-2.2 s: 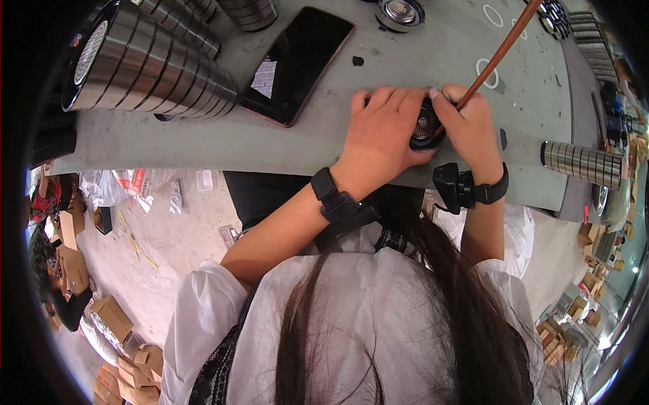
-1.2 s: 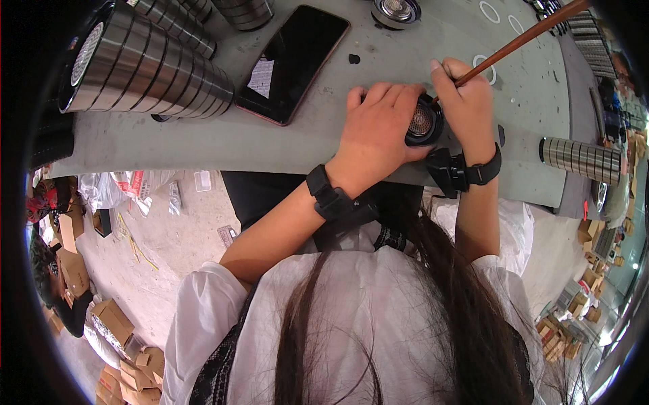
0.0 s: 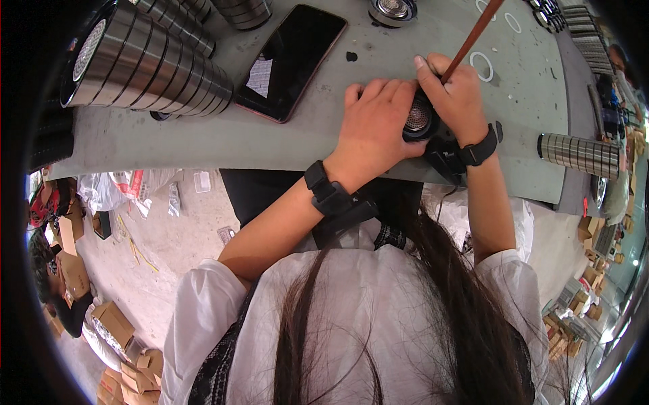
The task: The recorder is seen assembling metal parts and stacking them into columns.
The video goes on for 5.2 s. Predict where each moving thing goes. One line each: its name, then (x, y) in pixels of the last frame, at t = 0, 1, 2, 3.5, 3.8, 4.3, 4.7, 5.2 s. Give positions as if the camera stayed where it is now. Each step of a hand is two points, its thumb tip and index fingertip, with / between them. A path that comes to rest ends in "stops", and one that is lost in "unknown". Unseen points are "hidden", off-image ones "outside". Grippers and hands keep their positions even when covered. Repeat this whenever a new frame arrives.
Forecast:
long brown wooden stick: (471, 38) (526, 76) (518, 84) (534, 95) (544, 105) (545, 96) (525, 141) (511, 146)
black and steel strainer lid: (418, 117) (410, 116) (408, 116) (412, 119) (415, 117) (411, 110) (379, 46) outside
left hand: (417, 140)/(414, 88) (412, 142)/(406, 76) (408, 142)/(406, 83) (413, 145)/(407, 88) (412, 142)/(409, 85) (410, 137)/(408, 80) (396, 69)/(365, 14) outside
right hand: (415, 64)/(433, 79) (405, 78)/(425, 88) (419, 68)/(434, 90) (422, 74)/(443, 95) (432, 81)/(450, 102) (438, 88)/(460, 111) (483, 84)/(473, 99) (479, 83)/(464, 96)

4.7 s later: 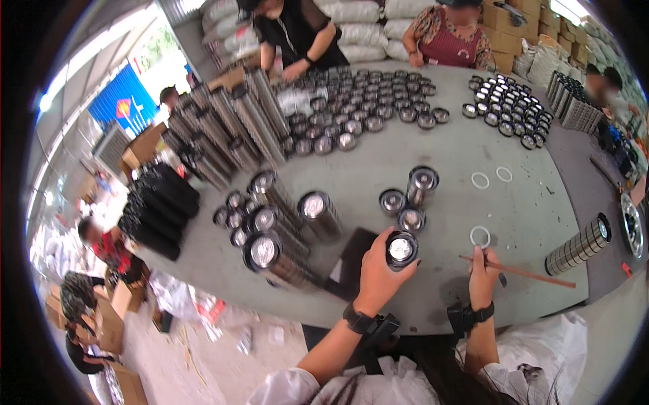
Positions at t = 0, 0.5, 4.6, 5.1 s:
long brown wooden stick: (518, 271) (508, 282) (427, 269) (427, 269)
black and steel strainer lid: (401, 249) (324, 194) (307, 197) (307, 197)
left hand: (413, 262)/(390, 230) (342, 198)/(303, 180) unknown

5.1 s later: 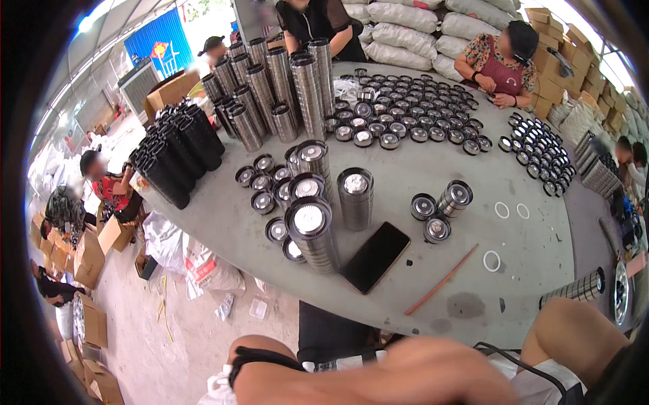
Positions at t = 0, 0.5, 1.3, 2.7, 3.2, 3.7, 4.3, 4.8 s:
long brown wooden stick: (443, 280) (443, 280) (443, 280) (526, 302) (502, 309) (484, 306) stops
black and steel strainer lid: (437, 230) (437, 230) (437, 230) (431, 253) (427, 301) stops

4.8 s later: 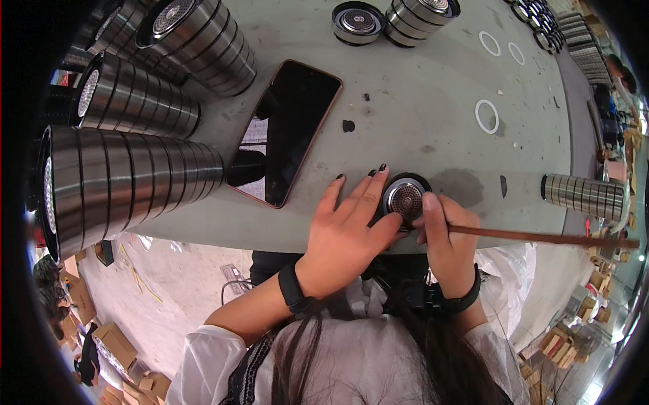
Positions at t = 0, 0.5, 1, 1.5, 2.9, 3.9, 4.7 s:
long brown wooden stick: (527, 236) (512, 273) (535, 222) (539, 205) (505, 215) (522, 252) (528, 200)
black and steel strainer lid: (407, 199) (406, 199) (408, 201) (407, 198) (392, 204) (389, 215) (407, 194)
left hand: (392, 233)/(393, 219) (391, 238)/(389, 220) (395, 236)/(385, 217) (396, 234)/(385, 219) (391, 229)/(384, 176) (391, 232)/(394, 182) (401, 227)/(397, 173)
right hand: (429, 197)/(419, 219) (425, 209)/(422, 228) (438, 191)/(428, 210) (435, 163)/(442, 188) (387, 177)/(402, 188) (384, 211)/(405, 215) (461, 165)/(452, 189)

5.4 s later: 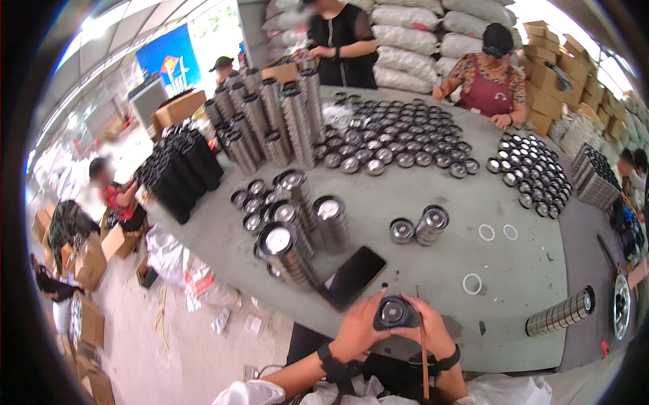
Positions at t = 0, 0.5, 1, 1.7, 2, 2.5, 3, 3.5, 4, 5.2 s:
long brown wooden stick: (423, 344) (416, 286) (379, 237) (393, 277) (359, 276) (341, 264) (330, 266) (331, 264) (331, 265) (356, 274)
black and steel strainer lid: (394, 313) (383, 223) (359, 194) (357, 199) (352, 206) (338, 206) (327, 205) (324, 204) (323, 202) (365, 188)
tall stack of steel lids: (288, 257) (288, 257) (288, 257) (288, 257) (308, 260) (297, 252) (291, 247) (285, 242) (280, 237) (289, 237)
stack of steel lids: (332, 228) (332, 228) (332, 228) (332, 228) (340, 222) (332, 223) (323, 222) (321, 221) (319, 220) (340, 209)
black and steel strainer lid: hidden (272, 261) (272, 261) (272, 261) (272, 261) (272, 261) (272, 261) hidden hidden (253, 254)
left hand: (390, 332)/(384, 293) (333, 346)/(328, 317) (142, 404)/(136, 400) (293, 314)/(280, 284) (319, 293)/(291, 271) (314, 284)/(291, 269) (311, 281)/(286, 264) (305, 279)/(281, 260) (300, 275)/(279, 250) (269, 266)/(258, 263)
right hand: (394, 331)/(405, 297) (372, 241)/(385, 212) (336, 208)/(352, 187) (362, 247)/(374, 221) (347, 257)/(357, 234) (337, 253)/(345, 232) (328, 251)/(336, 231) (328, 252)/(336, 230) (327, 251)/(335, 230) (343, 250)/(350, 232)

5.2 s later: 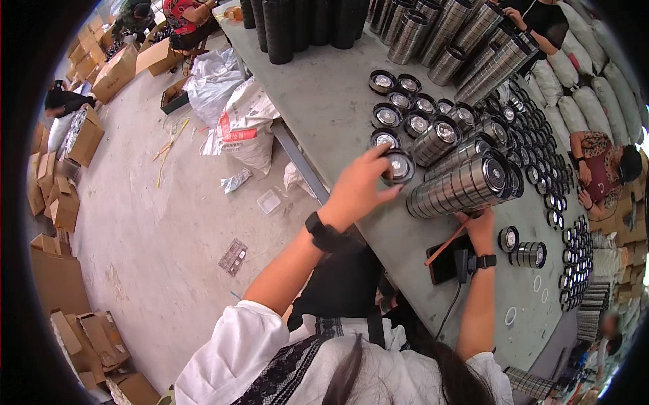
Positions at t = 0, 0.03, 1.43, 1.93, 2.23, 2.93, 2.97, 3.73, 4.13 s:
long brown wooden stick: (448, 241) (449, 242) (442, 238) (432, 251) stops
black and steel strainer lid: (514, 180) (515, 182) (507, 176) (496, 191) (501, 191) stops
stack of steel lids: (502, 190) (503, 192) (498, 184) (488, 193) (494, 194) stops
black and steel strainer lid: (398, 167) (397, 163) (393, 100) (389, 58) (391, 61) (414, 72) (418, 75) (427, 77) (437, 93)
left hand: (395, 187)/(385, 176) (395, 182)/(385, 171) (389, 124)/(381, 84) (385, 82)/(374, 45) (388, 86)/(376, 50) (398, 98)/(385, 64) (399, 101)/(388, 67) (415, 115)/(405, 86) (418, 125)/(412, 92)

